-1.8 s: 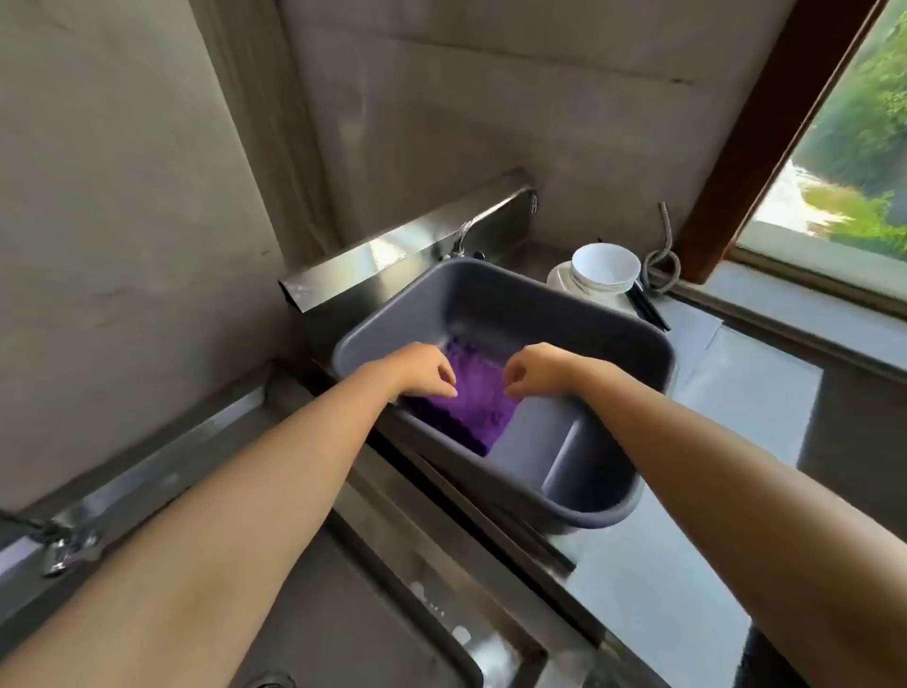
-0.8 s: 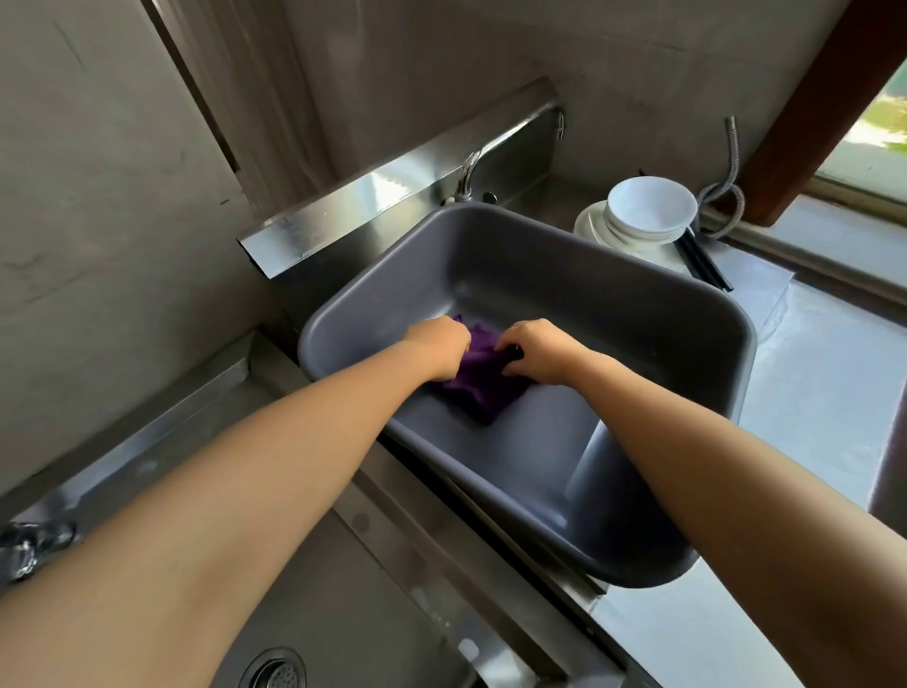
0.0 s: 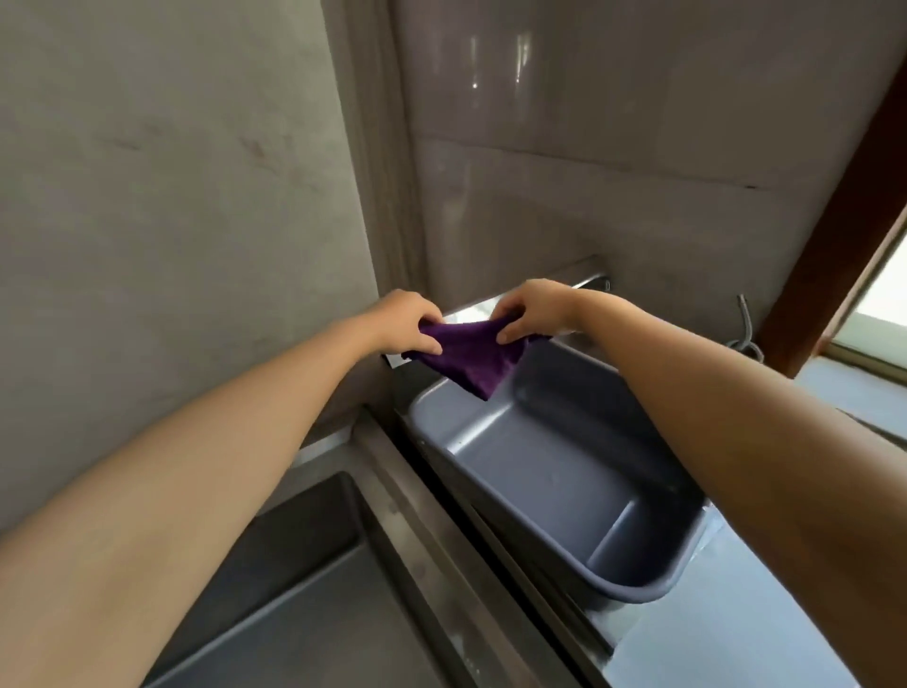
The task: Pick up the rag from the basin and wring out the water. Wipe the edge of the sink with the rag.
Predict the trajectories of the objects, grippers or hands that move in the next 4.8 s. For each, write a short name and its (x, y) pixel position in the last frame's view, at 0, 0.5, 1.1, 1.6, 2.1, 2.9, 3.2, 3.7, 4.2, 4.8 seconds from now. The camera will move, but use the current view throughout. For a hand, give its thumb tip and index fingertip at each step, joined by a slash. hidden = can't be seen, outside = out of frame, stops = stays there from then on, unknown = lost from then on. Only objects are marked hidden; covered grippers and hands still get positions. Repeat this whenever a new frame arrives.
purple rag: (475, 353) (219, 413) outside outside outside outside outside (101, 563) (135, 544) (61, 601)
left hand: (440, 351)/(442, 339) (160, 427)/(158, 416) outside outside outside outside outside outside outside outside
right hand: (501, 340)/(491, 332) (245, 391)/(238, 385) outside outside outside outside outside (102, 570)/(111, 551) (115, 564)/(150, 530) (43, 620)/(63, 586)

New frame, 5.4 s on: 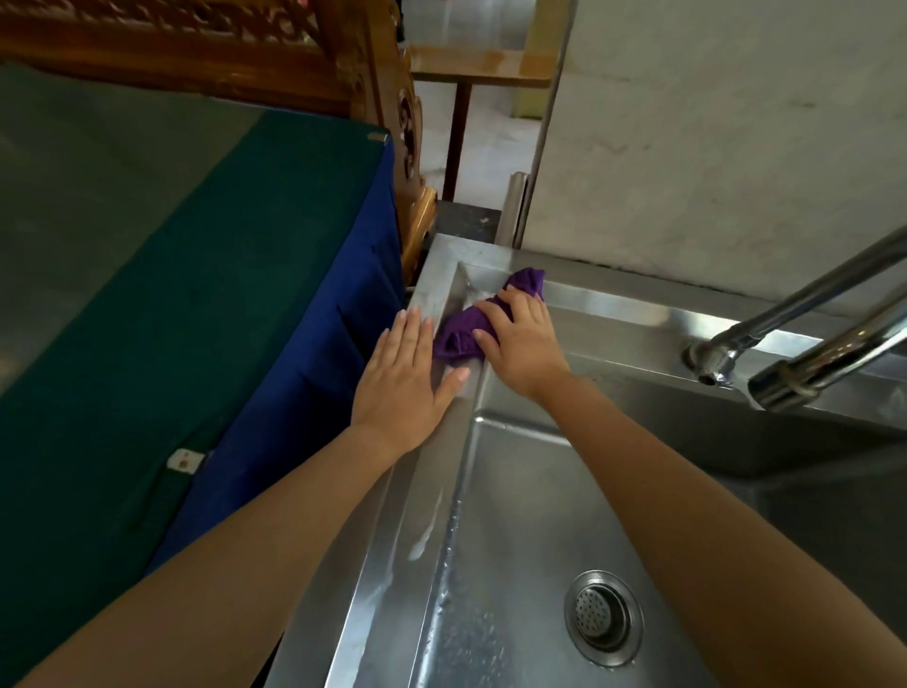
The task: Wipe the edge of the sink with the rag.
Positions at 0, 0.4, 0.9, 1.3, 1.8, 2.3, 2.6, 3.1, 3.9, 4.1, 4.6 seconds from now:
purple rag: (488, 318) (496, 281) (496, 293) (468, 347) (469, 288) (454, 334) (453, 337) (441, 384) (392, 565) (380, 609) outside
left hand: (466, 366)/(426, 311) (459, 369)/(423, 315) (461, 369)/(421, 315) (445, 414)/(411, 360) (434, 445)/(396, 394) (433, 441)/(396, 392) (436, 441)/(399, 387) (412, 487)/(380, 440) outside/(316, 616) outside/(295, 681) outside
right hand: (477, 330)/(484, 302) (507, 254)/(526, 256) (467, 298)/(473, 268) (448, 352)/(450, 314) (452, 281)/(445, 254) (432, 321)/(421, 298) (420, 324)/(410, 295) (409, 374)/(398, 343) (347, 564)/(334, 510) (331, 614)/(317, 552) outside

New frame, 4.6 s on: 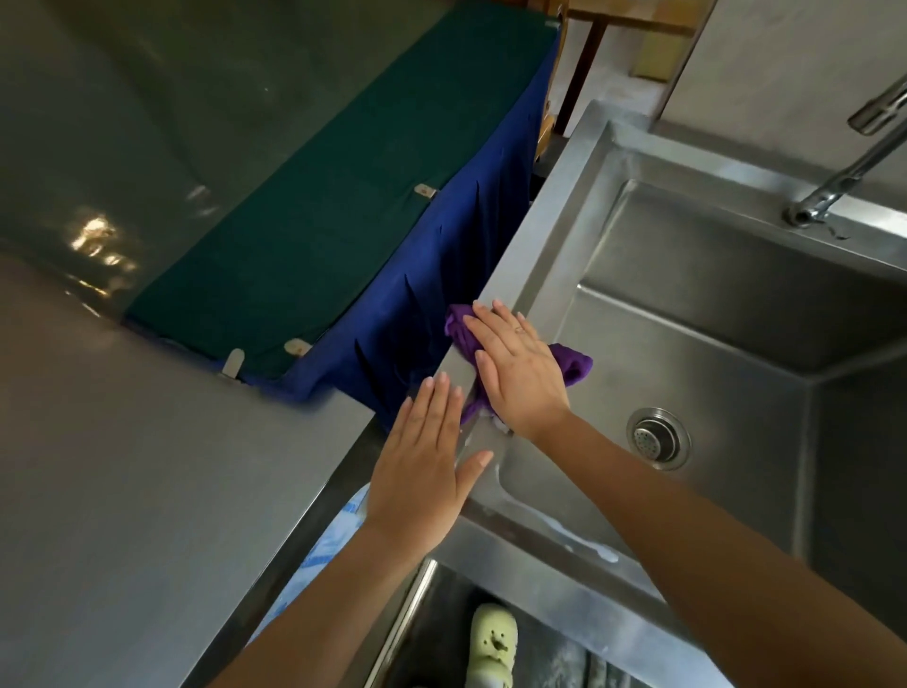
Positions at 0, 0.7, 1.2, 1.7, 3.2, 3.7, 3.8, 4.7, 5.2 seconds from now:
purple rag: (512, 359) (478, 442) (487, 488) (556, 519) (638, 596) outside outside outside outside
left hand: (484, 439)/(449, 392) (453, 520)/(411, 463) (455, 525)/(413, 462) (460, 541)/(413, 457) (573, 568)/(563, 488) (582, 565)/(555, 495) (575, 554)/(557, 490) outside/(853, 638) outside
right hand: (482, 346)/(470, 316) (441, 436)/(435, 385) (460, 495)/(445, 446) (526, 502)/(520, 483) (601, 568)/(598, 584) (822, 678)/(794, 671) outside outside outside

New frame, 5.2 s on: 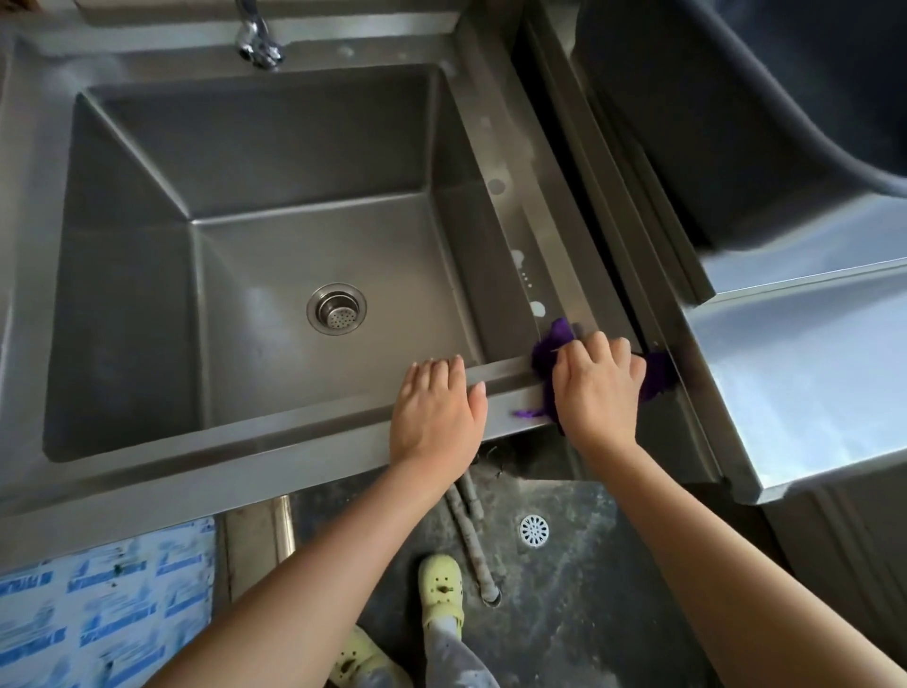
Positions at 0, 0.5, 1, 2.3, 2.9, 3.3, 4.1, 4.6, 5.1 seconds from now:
purple rag: (592, 369) (572, 308) (571, 300) (560, 305) (533, 235) (512, 184) (497, 121) (487, 104) (470, 69)
left hand: (478, 381)/(450, 357) (477, 385)/(451, 366) (567, 311)/(553, 258) (556, 314)/(558, 280) (533, 232)/(530, 218) (507, 175)/(511, 160) (495, 128)/(488, 79) (487, 114)/(495, 73) (472, 72)/(476, 35)
right hand: (567, 351)/(573, 369) (545, 289)/(548, 284) (597, 255)/(582, 248) (579, 385)/(623, 335) (543, 291)/(585, 242) (521, 227)/(562, 190) (496, 170)/(542, 132) (493, 121)/(522, 101) (475, 98)/(509, 67)

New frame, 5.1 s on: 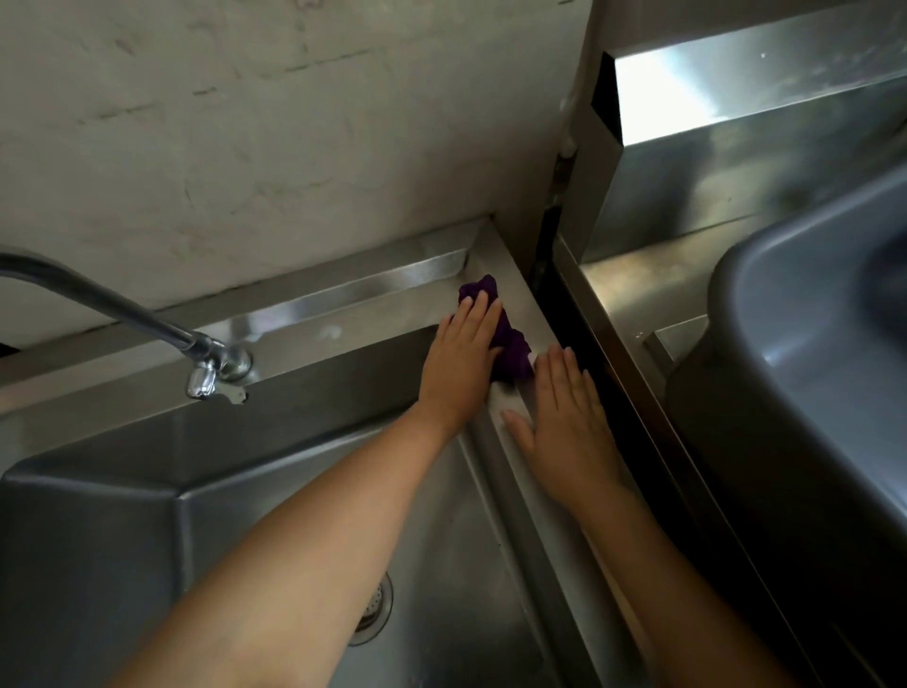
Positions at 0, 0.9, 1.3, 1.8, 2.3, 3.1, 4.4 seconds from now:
purple rag: (490, 333) (468, 289) (453, 324) (353, 409) (347, 356) (330, 313) (220, 330)
left hand: (494, 338)/(492, 291) (468, 297)/(467, 261) (444, 322)/(438, 302) (348, 379)/(347, 359) (308, 395)/(295, 362) (315, 413)/(273, 362) (205, 416)/(155, 367)
right hand: (505, 402)/(545, 344) (488, 361)/(524, 307) (492, 358)/(521, 306) (359, 359)/(343, 362) (340, 352)/(351, 327) (332, 326)/(319, 297) (229, 342)/(195, 329)

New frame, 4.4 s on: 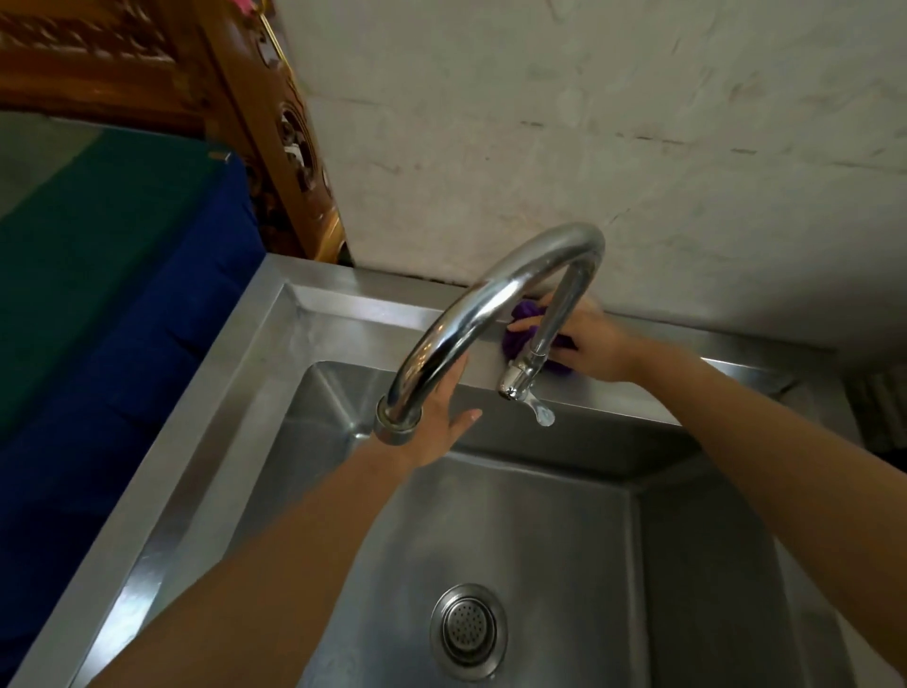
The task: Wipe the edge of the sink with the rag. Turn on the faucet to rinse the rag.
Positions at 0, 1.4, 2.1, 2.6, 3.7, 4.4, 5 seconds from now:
purple rag: (536, 336) (715, 396) (770, 433) (686, 549) (399, 503) (419, 488) (435, 506)
left hand: (478, 403)/(459, 338) (505, 432)/(478, 372) (647, 454)/(640, 379) (654, 482)/(647, 445) (380, 472)/(384, 471) (400, 458)/(400, 432) (432, 479)/(439, 453)
right hand: (539, 352)/(512, 324) (715, 408)/(727, 381) (755, 467)/(762, 423) (683, 533)/(695, 498) (493, 371)/(509, 420) (494, 386)/(507, 407) (562, 424)/(551, 442)

